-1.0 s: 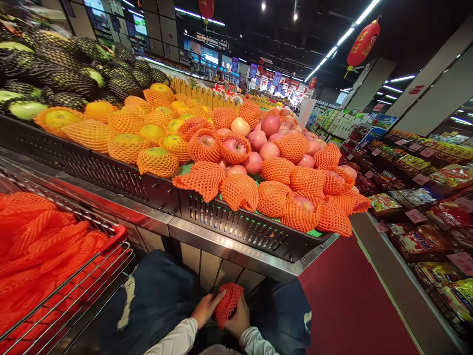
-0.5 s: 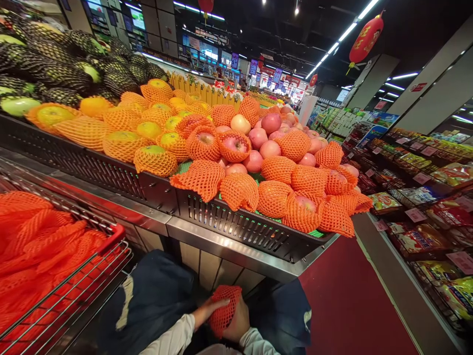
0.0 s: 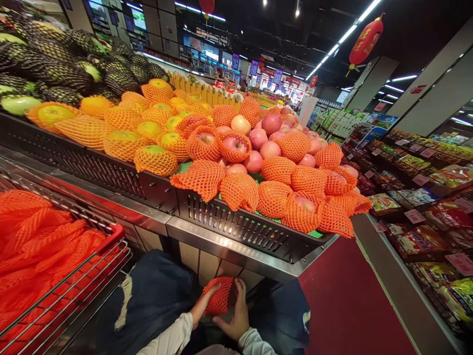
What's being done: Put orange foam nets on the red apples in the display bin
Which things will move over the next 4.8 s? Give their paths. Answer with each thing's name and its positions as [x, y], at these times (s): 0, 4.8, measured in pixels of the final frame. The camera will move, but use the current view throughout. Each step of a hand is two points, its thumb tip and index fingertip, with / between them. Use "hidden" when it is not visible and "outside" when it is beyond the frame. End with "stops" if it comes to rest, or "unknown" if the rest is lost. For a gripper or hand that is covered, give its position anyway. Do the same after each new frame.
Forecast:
red apple in orange foam net: [219, 296] [311, 124]
right hand: [215, 319]/[236, 283] [256, 151]/[253, 148]

